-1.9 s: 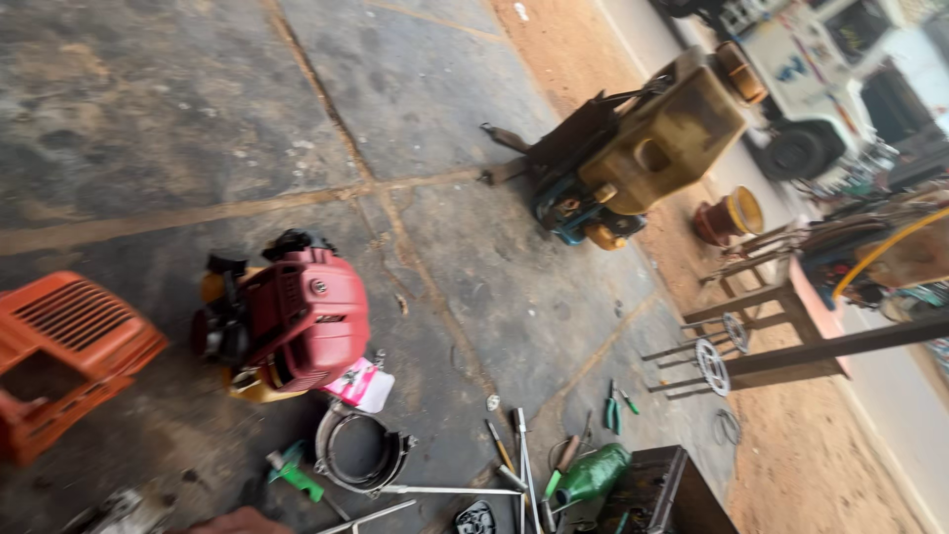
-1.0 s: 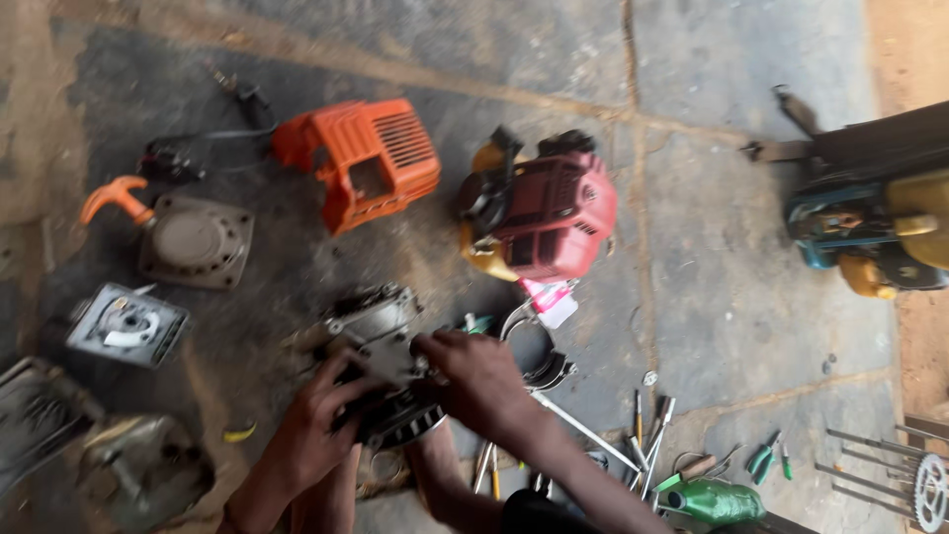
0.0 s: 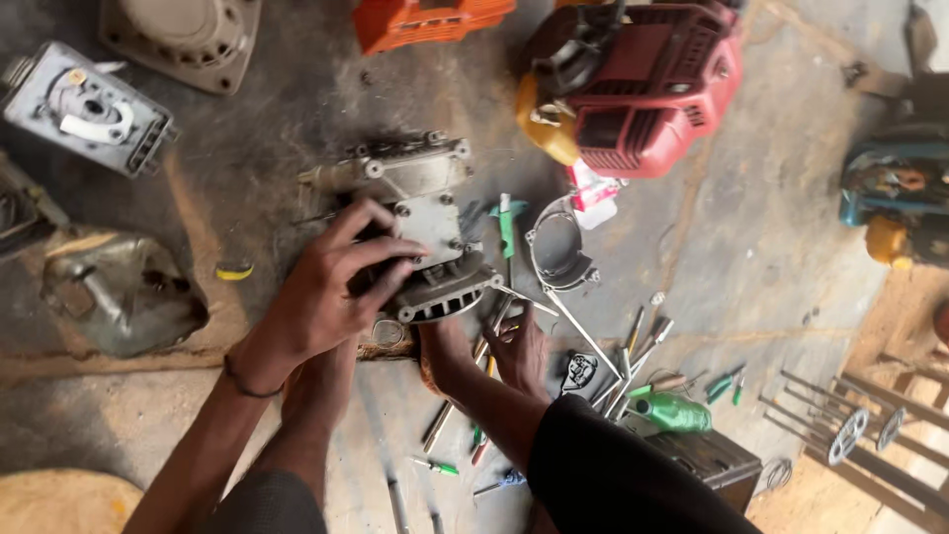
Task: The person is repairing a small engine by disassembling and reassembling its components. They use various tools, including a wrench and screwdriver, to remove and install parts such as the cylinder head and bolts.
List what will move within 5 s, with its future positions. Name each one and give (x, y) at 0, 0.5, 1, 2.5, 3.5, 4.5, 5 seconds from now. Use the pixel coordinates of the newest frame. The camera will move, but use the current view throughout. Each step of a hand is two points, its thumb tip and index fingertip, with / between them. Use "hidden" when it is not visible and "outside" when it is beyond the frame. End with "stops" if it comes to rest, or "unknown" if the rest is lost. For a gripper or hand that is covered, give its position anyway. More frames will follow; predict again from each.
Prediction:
metal T-handle socket wrench: (482, 349) (549, 357) (735, 360) (724, 359) (777, 422) (561, 363) (547, 359)
grey metal engine block: (418, 230) (415, 232) (408, 193) (408, 193) (408, 193) (402, 276) (438, 332)
left hand: (417, 277)/(419, 254) (410, 279)/(424, 256) (522, 316)/(556, 279) (553, 330)/(544, 322) (676, 384)/(636, 341) (444, 283)/(455, 257) (435, 270)/(443, 256)
right hand: (418, 292)/(411, 286) (411, 295)/(404, 281) (398, 290)/(400, 278) (489, 350)/(517, 320) outside (723, 423)/(741, 432) (637, 487)/(622, 443)

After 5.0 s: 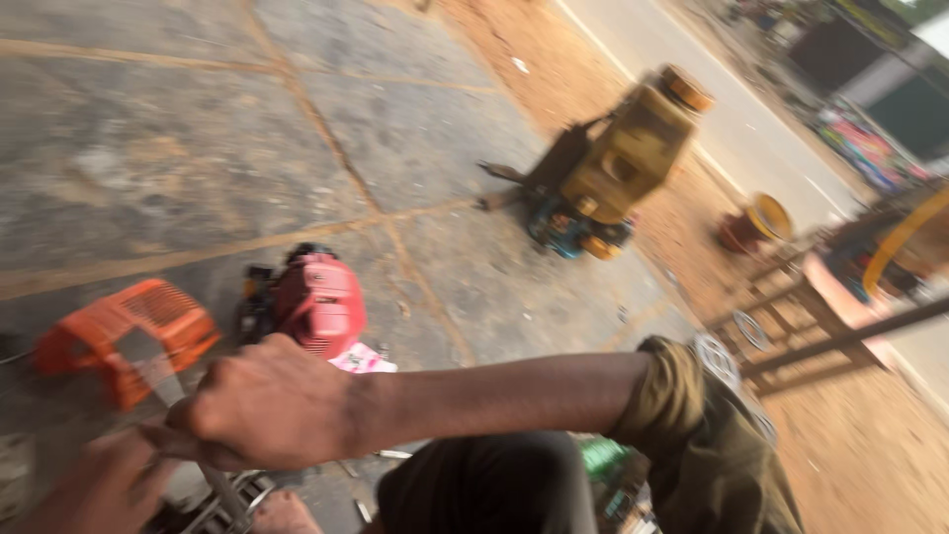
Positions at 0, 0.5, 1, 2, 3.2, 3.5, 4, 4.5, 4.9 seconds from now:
metal T-handle socket wrench: (185, 423) (205, 400) (146, 413) (186, 362) (258, 382) (283, 374) (267, 396) (274, 388) (282, 356)
grey metal engine block: (208, 497) (208, 497) (208, 497) (208, 497) (191, 469) (201, 461) (208, 455) (208, 456) (204, 462)
left hand: (186, 455)/(190, 441) (215, 439)/(212, 436) (214, 437)/(214, 416) (173, 419)/(207, 357) (210, 410)/(186, 390) (206, 408)/(187, 387) (215, 400)/(188, 372) (216, 405)/(193, 382) (213, 410)/(189, 388)
right hand: (223, 435)/(200, 420) (232, 400)/(191, 385) (225, 411)/(116, 426) (269, 335)/(175, 355) (227, 382)/(281, 361) (251, 364)/(290, 362) (254, 376)/(298, 373) (272, 372)/(304, 361) (282, 367)/(308, 353)

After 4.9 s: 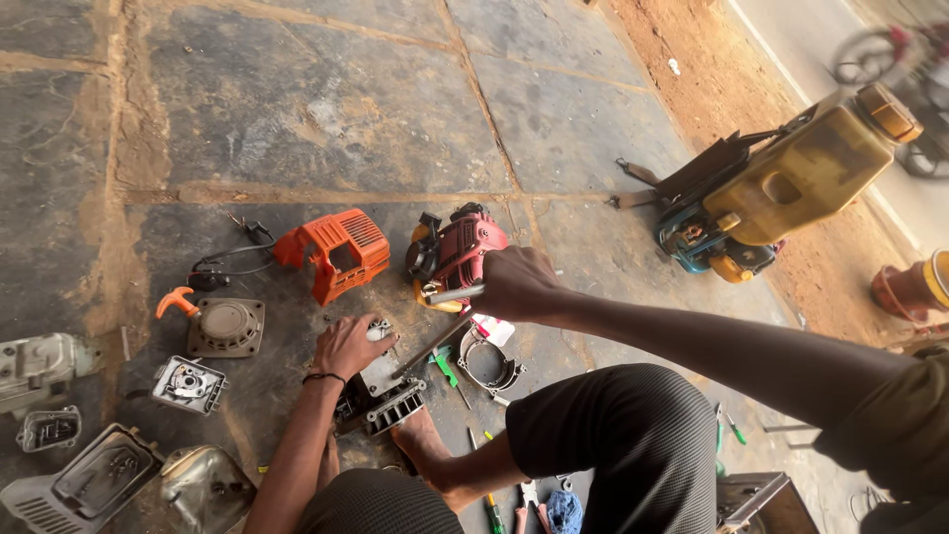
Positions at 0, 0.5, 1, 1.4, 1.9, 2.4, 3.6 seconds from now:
metal T-handle socket wrench: (474, 297) (451, 305) (455, 271) (433, 264) (422, 279) (398, 282) (389, 276)
left hand: (394, 339)/(375, 319) (389, 337)/(365, 316) (382, 323)/(379, 295) (400, 332)/(406, 318) (390, 326)/(394, 309) (396, 308)/(395, 284) (408, 311)/(410, 301)
right hand: (474, 305)/(494, 298) (465, 306)/(475, 302) (465, 281)/(451, 268) (446, 266)/(429, 258) (433, 284)/(433, 279) (435, 282)/(392, 255) (456, 280)/(393, 274)

